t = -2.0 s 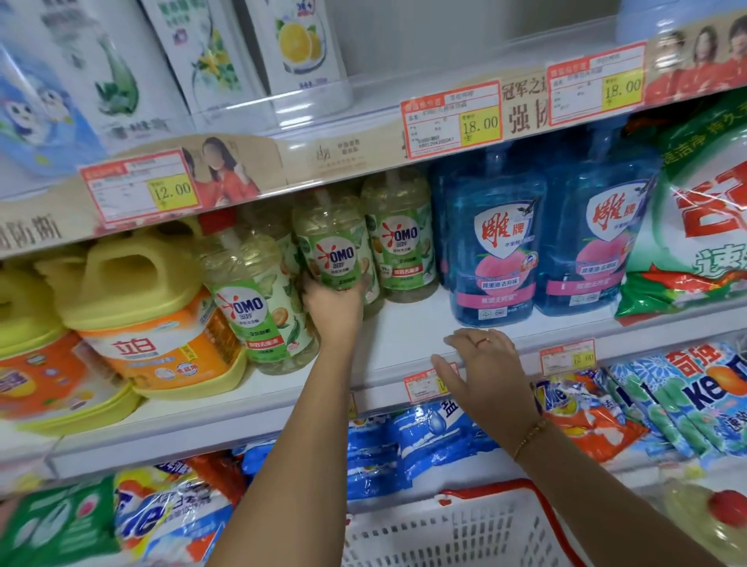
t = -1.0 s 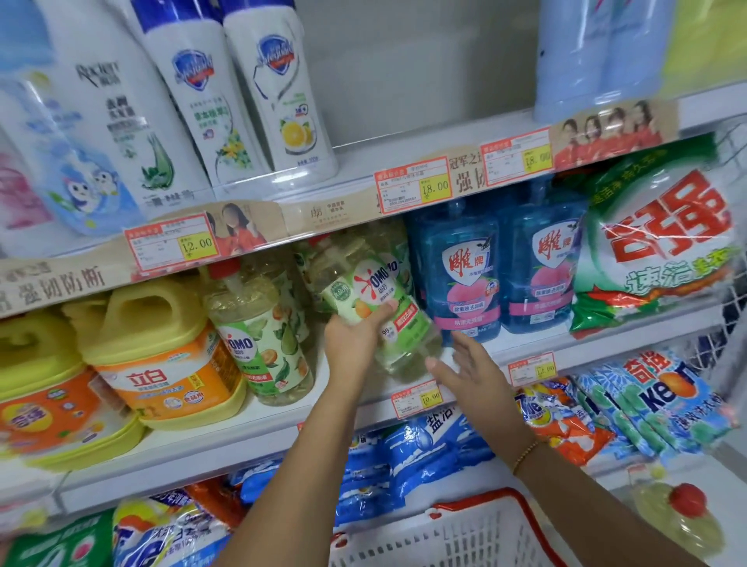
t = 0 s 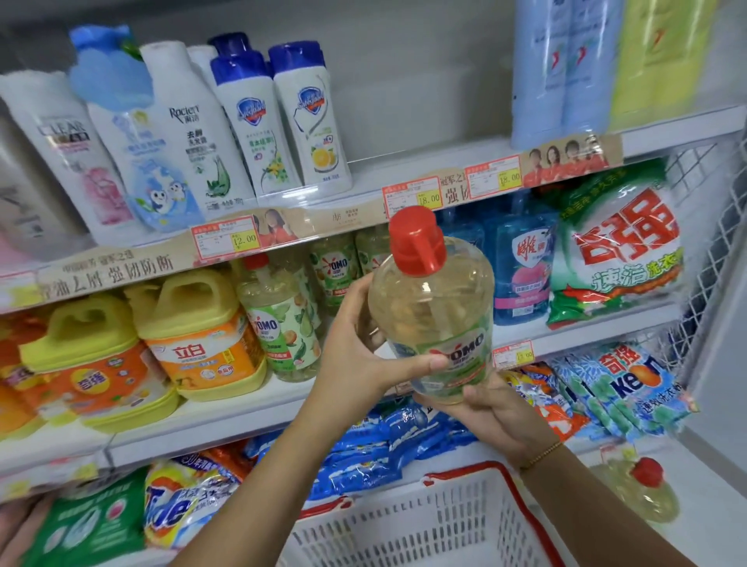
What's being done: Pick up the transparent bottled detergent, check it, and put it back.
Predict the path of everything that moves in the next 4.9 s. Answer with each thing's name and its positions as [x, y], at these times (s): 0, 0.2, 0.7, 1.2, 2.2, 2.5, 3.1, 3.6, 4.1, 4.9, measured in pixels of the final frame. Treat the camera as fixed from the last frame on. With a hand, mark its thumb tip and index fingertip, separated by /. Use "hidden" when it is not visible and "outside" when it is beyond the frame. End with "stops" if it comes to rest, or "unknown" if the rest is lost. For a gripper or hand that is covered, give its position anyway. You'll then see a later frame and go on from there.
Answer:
clear OMO detergent bottle with red pump: [434, 313] [415, 307] [310, 291] [327, 270] [374, 289] [390, 288] [450, 281] [492, 330] [409, 321] [393, 285]
left hand: [444, 366]/[400, 277] [421, 354]/[383, 270] [295, 292]/[337, 253] [313, 267]/[320, 253] [384, 333]/[333, 231] [389, 355]/[365, 264] [393, 226]/[442, 263] [516, 381]/[472, 311] [417, 363]/[393, 288] [401, 319]/[385, 296]
right hand: [442, 386]/[436, 330] [440, 378]/[410, 344] [407, 332]/[335, 349] [370, 365]/[410, 281] [367, 398]/[380, 329] [416, 372]/[370, 345] [581, 240]/[463, 345] [513, 394]/[493, 329] [414, 351]/[416, 317] [452, 352]/[459, 356]

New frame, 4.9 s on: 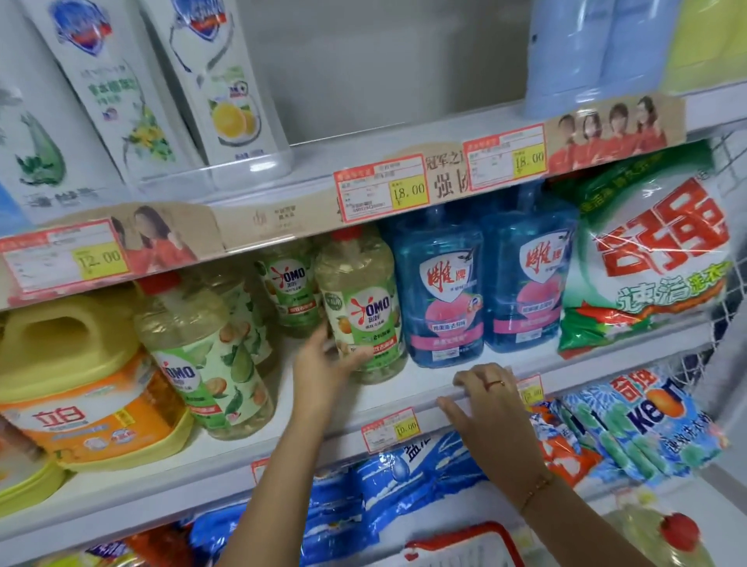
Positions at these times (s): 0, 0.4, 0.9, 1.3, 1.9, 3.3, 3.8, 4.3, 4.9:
clear OMO detergent bottle with red pump: [363, 306] [297, 335] [335, 321] stops
clear OMO detergent bottle with red pump: [291, 285] [291, 285] [290, 279] [298, 277] [296, 289] [346, 364] [123, 361] [132, 375] [163, 320]
left hand: [373, 350]/[353, 320] [358, 349]/[343, 326] [318, 316]/[275, 305] [321, 322]/[289, 321] [322, 305]/[278, 301] [357, 442]/[304, 346] [279, 481]/[205, 363] [311, 532]/[224, 339] outside/[145, 220]
right hand: [442, 395]/[450, 395] [424, 390]/[425, 375] [388, 373]/[376, 344] [391, 373]/[380, 348] [398, 375]/[389, 347] [390, 377]/[384, 367] [279, 523]/[330, 328] outside/[363, 337] outside/[353, 321]

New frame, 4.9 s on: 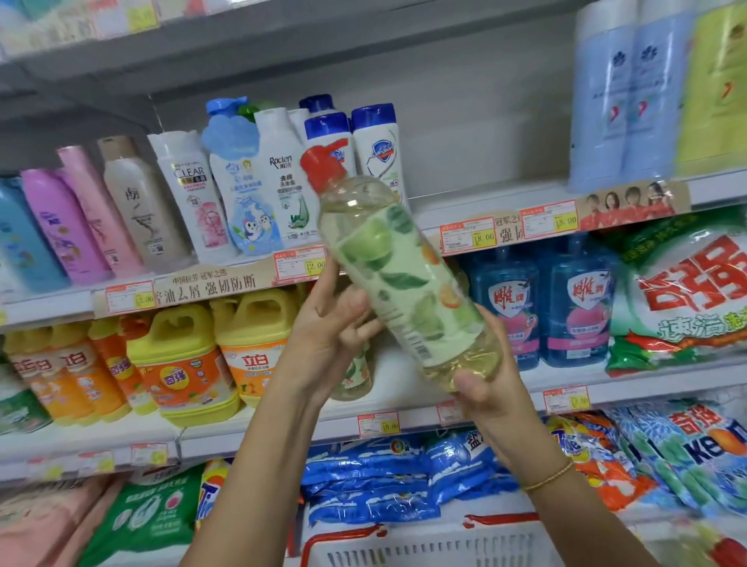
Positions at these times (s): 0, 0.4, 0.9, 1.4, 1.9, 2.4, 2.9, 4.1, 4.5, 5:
clear OMO detergent bottle with red pump: [403, 278] [410, 316] [386, 305] [436, 346] [371, 336] [358, 332] [399, 318] [391, 316] [391, 312] [389, 305]
left hand: [380, 291]/[363, 248] [416, 356]/[410, 302] [437, 322]/[355, 258] [441, 388]/[421, 290] [362, 292]/[379, 285] [306, 266]/[364, 279] [417, 320]/[405, 303] [417, 326]/[372, 317] [415, 341]/[376, 338] [403, 332]/[387, 336]
right hand: [440, 382]/[452, 302] [493, 342]/[419, 354] [385, 395]/[444, 313] [440, 446]/[409, 380] [482, 362]/[420, 327] [356, 435]/[397, 300] [427, 416]/[458, 315] [477, 368]/[487, 382] [477, 381]/[489, 384] [478, 373]/[488, 382]

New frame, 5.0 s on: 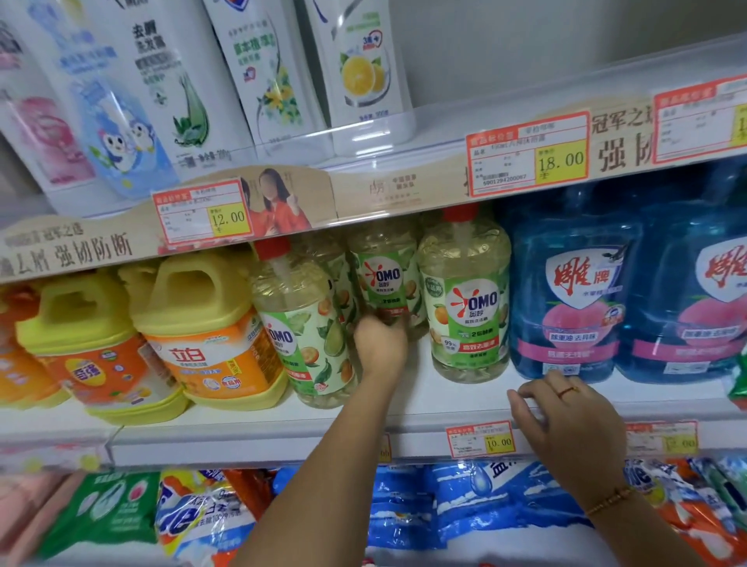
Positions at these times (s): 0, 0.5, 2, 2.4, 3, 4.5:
clear OMO detergent bottle with red pump: [388, 275] [393, 256] hidden hidden [352, 271] hidden
clear OMO detergent bottle with red pump: hidden hidden outside outside hidden [382, 282]
left hand: [406, 312]/[385, 315] [408, 291]/[399, 298] outside outside [462, 446]/[381, 332] [405, 318]/[366, 324]
right hand: [513, 388]/[527, 395] [516, 386]/[528, 396] outside outside [431, 450]/[432, 270] [503, 396]/[503, 400]

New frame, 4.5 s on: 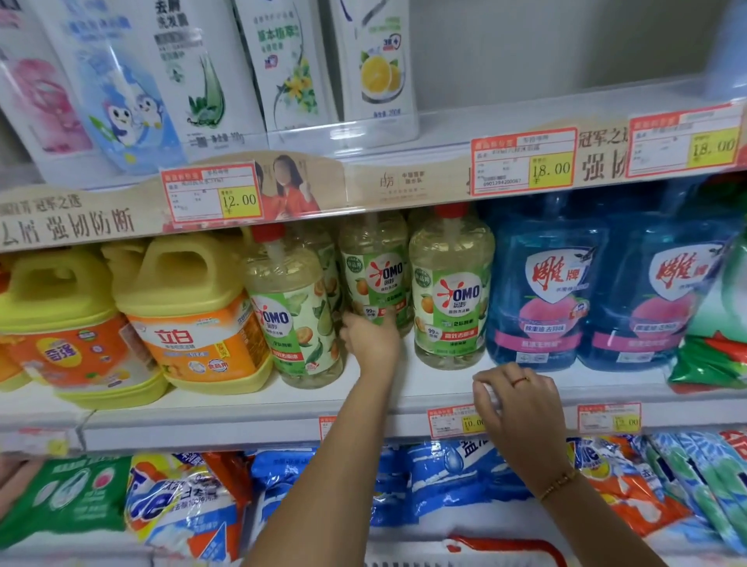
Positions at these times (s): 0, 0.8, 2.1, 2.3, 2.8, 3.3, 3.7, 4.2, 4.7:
clear OMO detergent bottle with red pump: [376, 271] [376, 267] [344, 287] stops
clear OMO detergent bottle with red pump: [293, 309] [293, 309] [320, 304] [337, 316] [383, 359] [199, 209] [200, 212] [271, 215] [230, 235]
left hand: [390, 308]/[351, 312] [365, 304]/[348, 304] [342, 339]/[297, 301] [352, 357]/[297, 314] [383, 417]/[350, 327] [123, 255]/[174, 189] [49, 191]/[165, 174] [58, 336]/[231, 197] [168, 274]/[183, 183]
right hand: [481, 381]/[479, 386] [482, 380]/[480, 385] [436, 405]/[446, 384] [410, 416]/[424, 368] [365, 438]/[393, 352] [271, 391]/[299, 221] [228, 448]/[248, 237] [408, 370]/[270, 299] [211, 466]/[282, 255]

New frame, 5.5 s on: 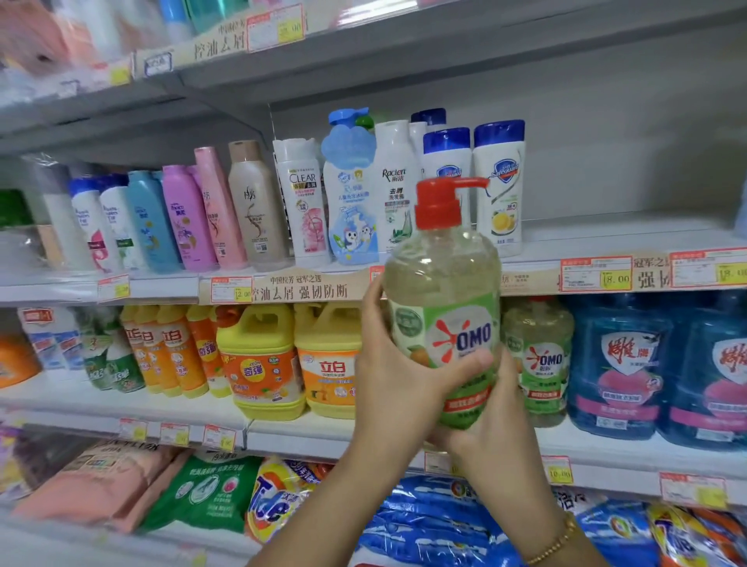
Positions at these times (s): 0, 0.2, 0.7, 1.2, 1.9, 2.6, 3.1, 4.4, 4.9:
clear OMO detergent bottle with red pump: [445, 321] [475, 369] [433, 340] [370, 320] [445, 346] [478, 366] [466, 356] stops
left hand: [496, 366]/[410, 271] [484, 397]/[448, 280] [430, 310]/[439, 291] [335, 260]/[385, 255] [472, 407]/[441, 333] [484, 409]/[463, 347] [469, 383]/[453, 351] [421, 365]/[401, 352] [434, 360]/[402, 345]
right hand: [404, 432]/[465, 341] [449, 468]/[452, 377] [512, 368]/[444, 388] [478, 365]/[406, 378] [450, 460]/[470, 364] [545, 424]/[556, 442] [553, 421]/[557, 437] [544, 416]/[552, 433] [545, 415]/[552, 433]

